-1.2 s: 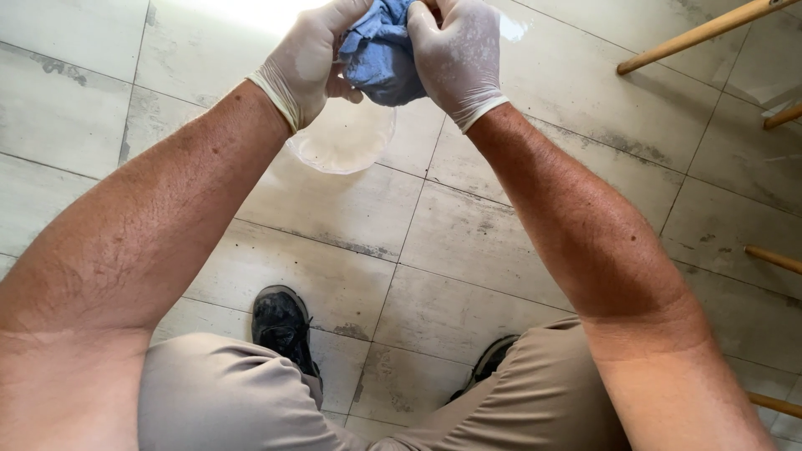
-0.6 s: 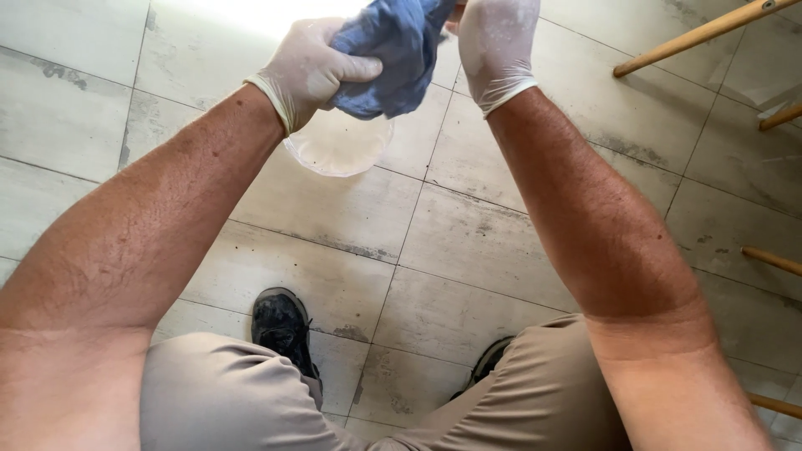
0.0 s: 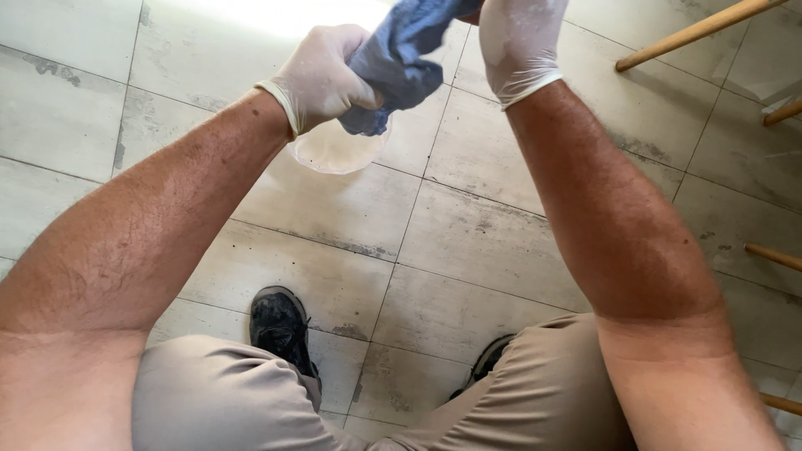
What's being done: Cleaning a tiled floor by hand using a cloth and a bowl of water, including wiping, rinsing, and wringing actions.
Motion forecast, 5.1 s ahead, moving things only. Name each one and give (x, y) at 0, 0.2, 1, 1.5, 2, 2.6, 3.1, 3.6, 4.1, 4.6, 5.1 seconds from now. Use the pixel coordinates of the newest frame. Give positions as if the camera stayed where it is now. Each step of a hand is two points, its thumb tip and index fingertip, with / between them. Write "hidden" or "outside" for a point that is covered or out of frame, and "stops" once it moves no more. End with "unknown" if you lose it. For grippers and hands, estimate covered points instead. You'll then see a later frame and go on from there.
blue cloth: (399, 60) (416, 56) (527, 113) (560, 92) outside (537, 37) (521, 59) (512, 82) (498, 94) (449, 125) (322, 98)
left hand: (372, 107)/(378, 73) (358, 103)/(369, 89) (470, 128)/(475, 110) unknown
right hand: (462, 38)/(474, 43) (478, 54)/(490, 60) (593, 63)/(587, 90) (723, 77)/(710, 78) (676, 42)/(687, 51) (541, 150)/(561, 109) (543, 179)/(556, 138) (494, 136)/(524, 86) (506, 124)/(501, 120) (481, 90)/(479, 82) (355, 123)/(339, 116)

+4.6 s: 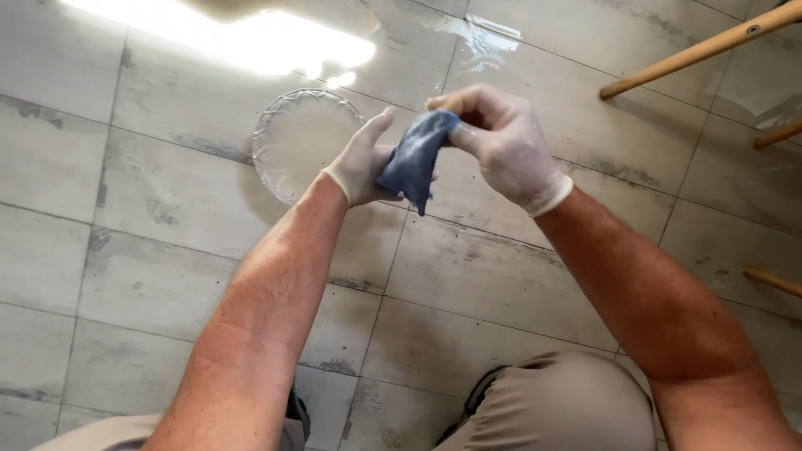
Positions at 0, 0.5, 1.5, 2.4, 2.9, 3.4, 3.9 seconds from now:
blue cloth: (416, 157) (290, 130) hidden (305, 138) (312, 122) (322, 129) (282, 105)
left hand: (387, 110)/(433, 152) (299, 138)/(313, 133) (289, 144)/(293, 148) (307, 127)/(300, 120) (308, 123)/(307, 104) (309, 117)/(325, 95) (313, 139)/(299, 131)
right hand: (439, 126)/(437, 118) (316, 159)/(298, 153) (335, 141)/(329, 129) (287, 180)/(306, 161) (288, 170)/(314, 151) (314, 169)/(321, 149) (341, 178)/(368, 118)

